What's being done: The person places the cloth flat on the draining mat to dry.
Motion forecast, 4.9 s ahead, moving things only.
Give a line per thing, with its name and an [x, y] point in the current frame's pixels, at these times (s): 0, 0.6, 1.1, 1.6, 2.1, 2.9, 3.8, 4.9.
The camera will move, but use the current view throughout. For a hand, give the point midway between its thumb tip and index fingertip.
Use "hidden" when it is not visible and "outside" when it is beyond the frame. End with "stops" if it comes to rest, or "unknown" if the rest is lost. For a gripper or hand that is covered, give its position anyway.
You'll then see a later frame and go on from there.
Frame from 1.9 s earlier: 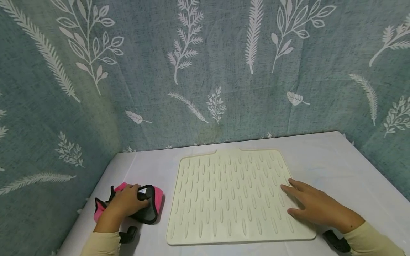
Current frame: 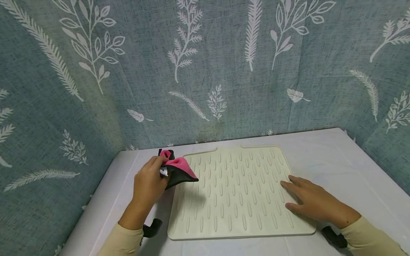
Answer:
pink and grey cloth with black trim: [174, 169] [189, 162] [203, 152] [221, 150] [227, 165] [218, 188] [216, 193] [212, 194]
left hand: [163, 165] [179, 158] [193, 149] [211, 148] [215, 164] [206, 188] [211, 206] [199, 201]

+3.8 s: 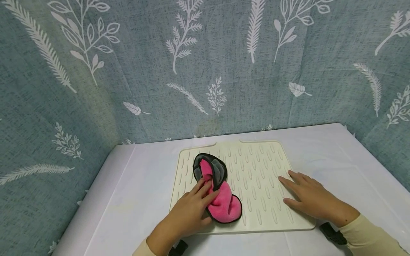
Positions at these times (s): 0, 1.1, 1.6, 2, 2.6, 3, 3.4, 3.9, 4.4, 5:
left hand: [210, 202] [199, 197] [192, 193] stops

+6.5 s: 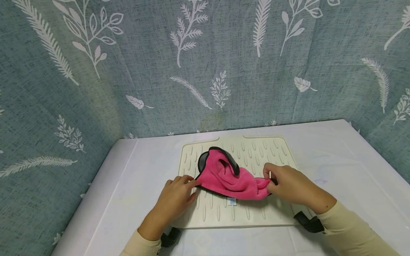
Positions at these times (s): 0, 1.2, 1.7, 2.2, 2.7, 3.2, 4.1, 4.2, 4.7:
pink and grey cloth with black trim: [229, 178] [231, 185] [230, 191] [231, 191] [230, 191] [230, 191] [230, 190] [229, 191] [224, 193]
left hand: [193, 188] [188, 205] [187, 210] [192, 213] [192, 213] [192, 213] [200, 201] [200, 192] [202, 183]
right hand: [265, 182] [267, 197] [269, 203] [267, 205] [258, 187] [236, 177] [227, 176] [225, 177] [213, 186]

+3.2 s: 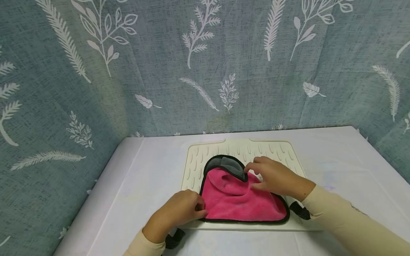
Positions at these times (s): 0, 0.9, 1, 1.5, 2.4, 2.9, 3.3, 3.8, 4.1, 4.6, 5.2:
left hand: [198, 213] [206, 202] [207, 192] [209, 183] [206, 185] [205, 185] [199, 183] [191, 179] [187, 176] [187, 172] [188, 168]
right hand: [243, 180] [235, 178] [232, 179] [221, 187] [223, 170] [228, 162] [232, 158] [238, 153] [246, 153] [256, 149] [261, 145]

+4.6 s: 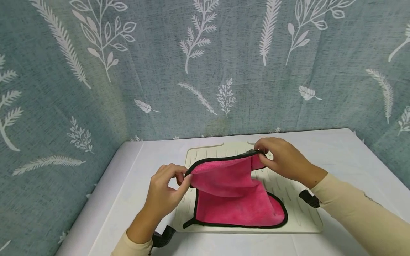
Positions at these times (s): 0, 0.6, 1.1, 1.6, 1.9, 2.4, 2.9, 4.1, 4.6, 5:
pink and grey cloth with black trim: [231, 189] [232, 188] [233, 188] [234, 187] [234, 188] [235, 187] [237, 184] stops
left hand: [184, 175] [186, 171] [188, 165] [192, 154] [193, 151] [195, 151] [197, 149] [198, 152] [194, 161] [193, 182]
right hand: [252, 152] [258, 148] [258, 150] [251, 150] [253, 156] [261, 157] [262, 137] [262, 143] [273, 170] [273, 190]

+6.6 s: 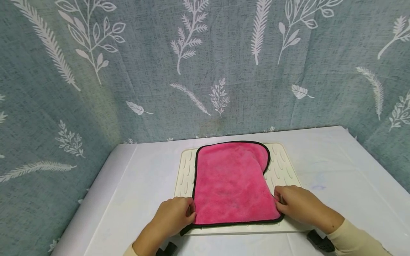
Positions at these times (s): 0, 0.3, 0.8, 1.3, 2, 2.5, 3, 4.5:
left hand: [189, 214] [189, 214] [189, 213] [191, 216] [191, 225] stops
right hand: [271, 202] [276, 201] [283, 207] [280, 213] [278, 212] [278, 215] [276, 216] [263, 158]

